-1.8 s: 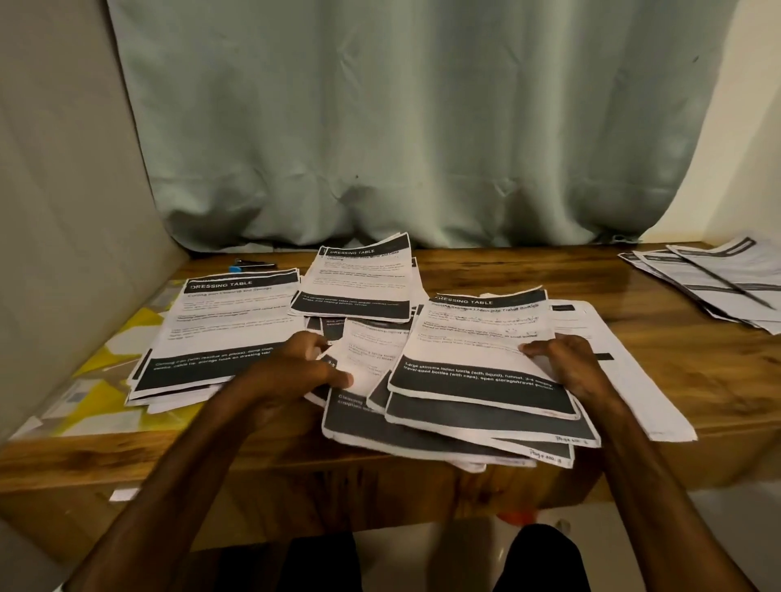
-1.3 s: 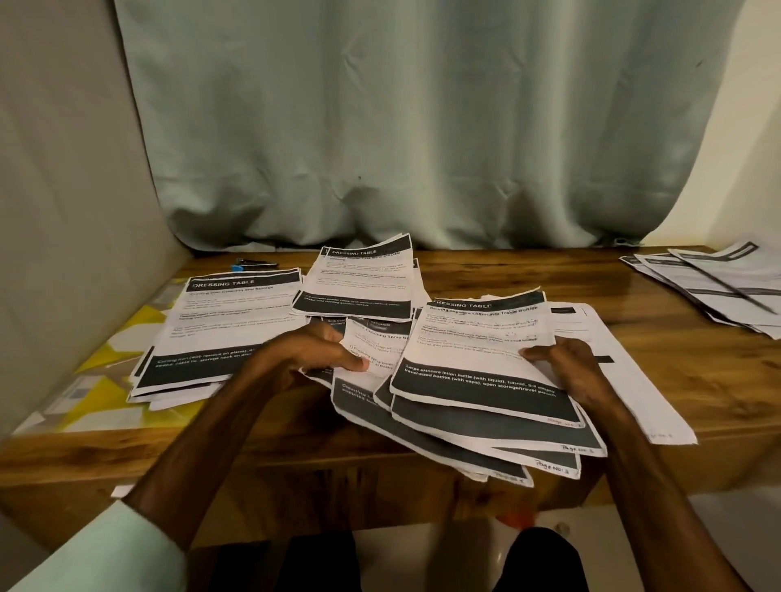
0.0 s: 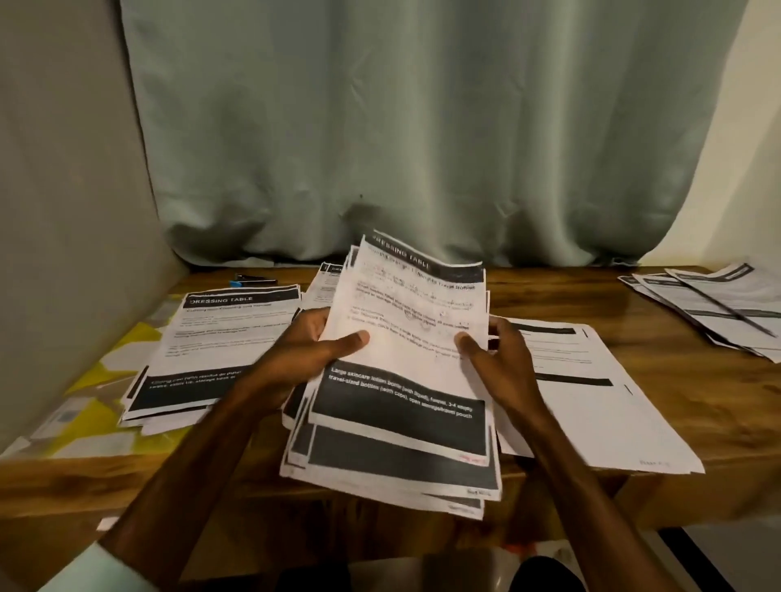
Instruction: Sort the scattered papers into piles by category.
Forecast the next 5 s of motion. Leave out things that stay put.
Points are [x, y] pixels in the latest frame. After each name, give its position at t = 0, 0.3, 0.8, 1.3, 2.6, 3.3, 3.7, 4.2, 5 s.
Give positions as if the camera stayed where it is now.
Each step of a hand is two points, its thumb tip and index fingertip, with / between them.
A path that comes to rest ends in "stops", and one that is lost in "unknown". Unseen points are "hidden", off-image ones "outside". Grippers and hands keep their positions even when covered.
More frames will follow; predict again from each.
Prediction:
stack of Dressing Table lotion sheets: [403, 366] [404, 260] [409, 275] [413, 275] [500, 286] stops
bedtime environment sheets with thin black bands: [586, 393] [586, 393] [586, 393] [586, 393] [586, 393] [545, 395] [525, 421] [488, 420] [454, 348]
left hand: [365, 335]/[368, 318] [349, 273]/[349, 258] [372, 253]/[368, 240] [374, 269]/[373, 261] [482, 304]/[474, 292] [496, 334]/[468, 314] [489, 331]/[468, 317] [454, 318]/[433, 318] [565, 345]/[553, 332]
right hand: [460, 332]/[471, 317] [451, 301]/[448, 287] [461, 282]/[463, 265] [463, 298]/[460, 283] [587, 314]/[589, 325] [540, 374]/[561, 362] [526, 384]/[547, 370] [515, 377]/[529, 388] [628, 343]/[637, 354]

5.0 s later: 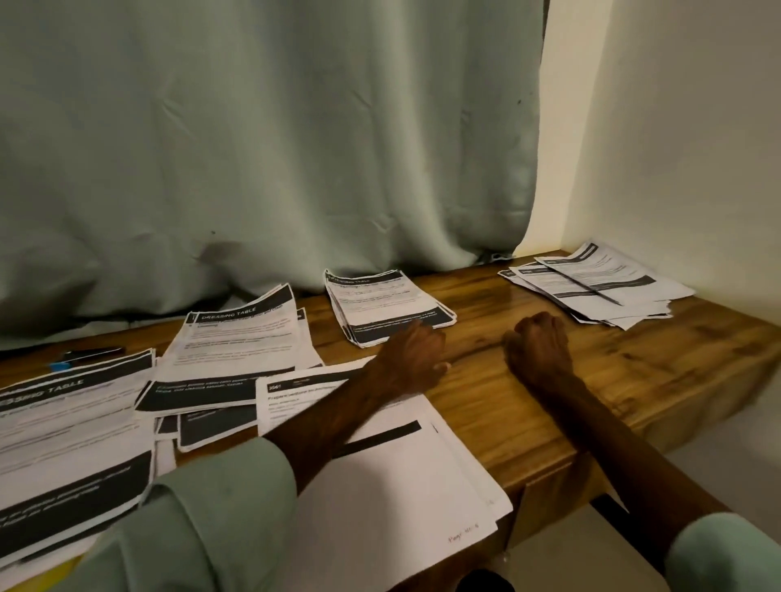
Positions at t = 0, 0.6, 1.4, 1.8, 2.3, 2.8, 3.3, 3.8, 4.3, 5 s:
Screen Cleaning Check sheets (2652): [613, 275] [614, 269] [585, 288] [584, 294] [582, 294] [582, 285] [585, 294] [585, 297] [552, 298] [537, 309]
left hand: [451, 359]/[440, 347] [514, 337]/[504, 320] [493, 321]/[490, 308] [485, 317]/[487, 313] [491, 311]/[488, 308] [491, 314]/[488, 304] [493, 315]/[488, 305] [494, 314]/[488, 307] [493, 314]/[491, 299] [496, 323]/[497, 317]
right hand: [510, 341]/[520, 347] [565, 315]/[583, 278] [494, 312]/[504, 295] [535, 303]/[563, 297] [534, 308]/[540, 292] [567, 289]/[581, 273] [530, 304]/[550, 308] [541, 306]/[553, 296] [510, 302]/[519, 288] [543, 313]/[569, 303]

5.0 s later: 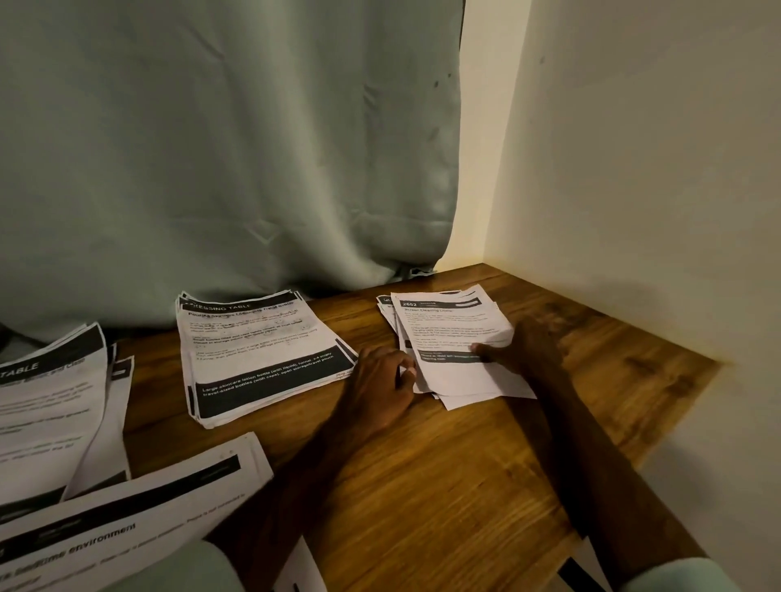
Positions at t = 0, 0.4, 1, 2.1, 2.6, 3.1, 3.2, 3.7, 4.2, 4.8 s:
Screen Cleaning Check sheets (2652): [461, 344] [465, 330] [375, 302] [362, 318] [364, 326] [372, 295] [370, 296] [360, 316] [322, 298] [200, 273]
left hand: [413, 368]/[414, 358] [411, 370]/[414, 355] [323, 257]/[325, 254] [268, 240]/[267, 249] [250, 218]/[268, 234] [300, 223]/[327, 247] [298, 223]/[326, 245] [281, 221]/[312, 237] [273, 258]/[279, 260] [141, 290]/[141, 288]
right hand: [469, 347]/[497, 332] [503, 316]/[511, 321] [438, 291]/[431, 292] [420, 276]/[422, 272] [416, 281]/[417, 272] [422, 266]/[426, 266] [420, 265]/[425, 267] [412, 280]/[414, 271] [404, 273]/[389, 282] [357, 300]/[340, 319]

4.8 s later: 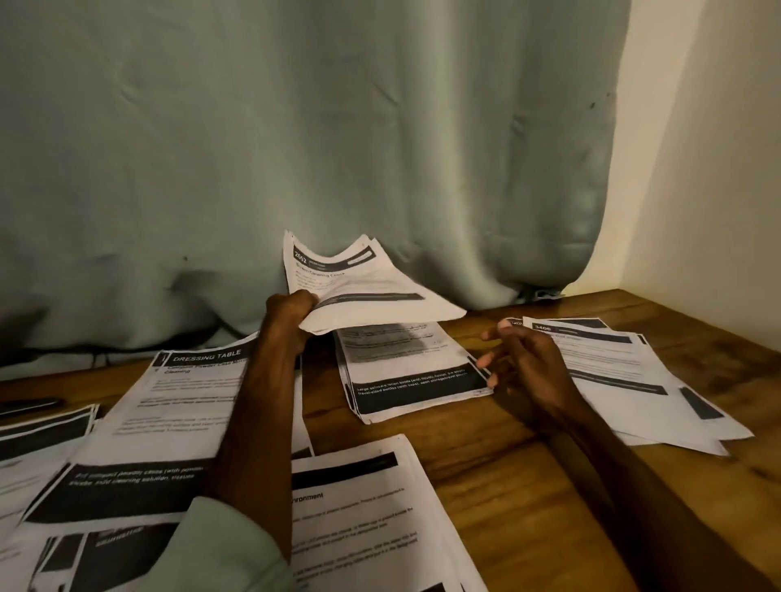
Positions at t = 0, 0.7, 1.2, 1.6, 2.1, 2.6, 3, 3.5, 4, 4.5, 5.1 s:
Screen Cleaning Check sheets (2652): [360, 287] [401, 307] [379, 275] [361, 271] [384, 272] [365, 293] [295, 370] [339, 420] [394, 579] [378, 572] [378, 572]
left hand: [318, 299]/[315, 297] [352, 312]/[348, 308] [342, 304]/[344, 303] [324, 293]/[344, 296] [347, 307]/[353, 297] [298, 305]/[304, 309] [197, 377]/[203, 371] [231, 429]/[244, 425] [254, 484]/[225, 444] [414, 455]/[408, 436] [515, 438]/[509, 416]
right hand: [504, 321]/[483, 339] [524, 315]/[499, 332] [523, 319]/[498, 339] [490, 346]/[486, 354] [458, 364]/[453, 354] [428, 404]/[418, 391] [438, 366]/[394, 408] [418, 474]/[415, 454] [445, 550]/[481, 554] [503, 445]/[516, 453] [534, 391]/[559, 375]

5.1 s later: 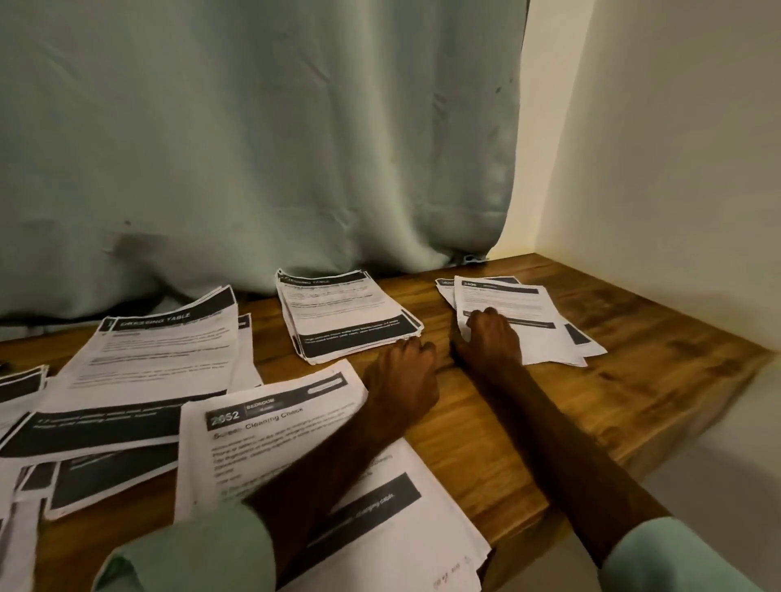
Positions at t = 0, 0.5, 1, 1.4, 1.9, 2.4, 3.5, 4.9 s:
Change Bed Sheets page (3406): [515, 320] [481, 324] [426, 338] [418, 321] [405, 319] [407, 320] [397, 297] [278, 287]
Multi-Room sheet with dark bands: [577, 334] [577, 334] [577, 334] [532, 320] [507, 327] [513, 324] [505, 271] [266, 153]
left hand: [432, 365]/[429, 351] [400, 318]/[407, 337] [384, 327]/[384, 316] [359, 289]/[358, 293] [353, 290]/[353, 292] [356, 291]/[357, 291] [338, 284]/[338, 279] [237, 277]/[246, 268]
right hand: [452, 332]/[472, 319] [423, 327]/[429, 322] [446, 309]/[448, 314] [488, 332]/[532, 325] [506, 332]/[547, 327] [513, 337]/[542, 341] [545, 288]/[547, 285] [361, 285]/[357, 282]

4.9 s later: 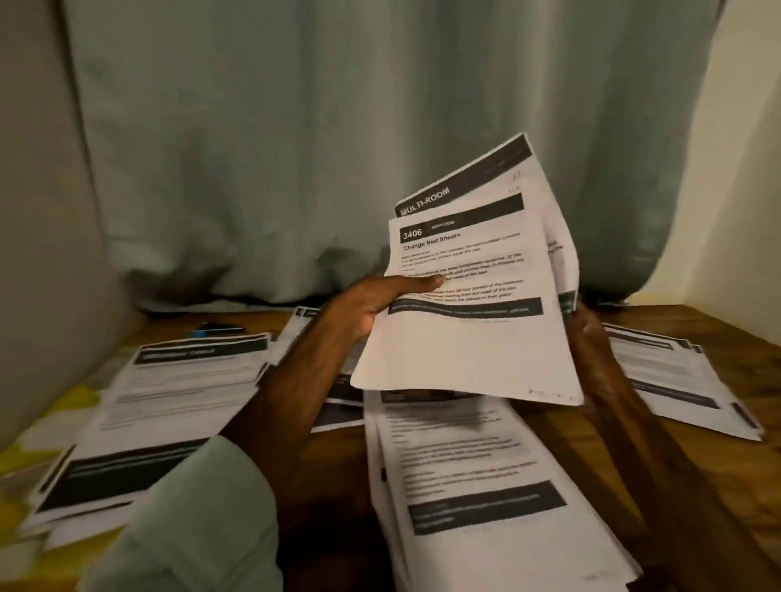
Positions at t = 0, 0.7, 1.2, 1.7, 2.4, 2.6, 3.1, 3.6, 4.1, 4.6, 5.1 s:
Change Bed Sheets page (3406): [466, 299] [370, 431] [400, 441] [397, 446] [412, 450] [414, 453] [411, 453] [337, 369] [338, 371] [333, 349] [419, 292]
Multi-Room sheet with dark bands: [500, 201] [416, 305] [420, 291] [430, 288] [452, 286] [451, 291] [425, 307] hidden hidden hidden [350, 352]
left hand: [440, 287]/[438, 281] [323, 369]/[313, 358] [357, 395]/[326, 346] [356, 381]/[336, 343] [381, 394]/[366, 359] [388, 396]/[386, 360] [389, 392]/[389, 382] [286, 308]/[287, 294] [286, 313]/[285, 300] [270, 317]/[265, 310] [314, 324]/[321, 318]
right hand: [541, 307]/[537, 304] [446, 314]/[460, 312] [449, 323]/[459, 319] [456, 328]/[456, 326] [465, 322]/[470, 317] [471, 323]/[472, 319] [450, 329]/[450, 322] [402, 346]/[404, 345] [393, 321]/[396, 330] [408, 311]/[395, 343] [470, 330]/[470, 329]

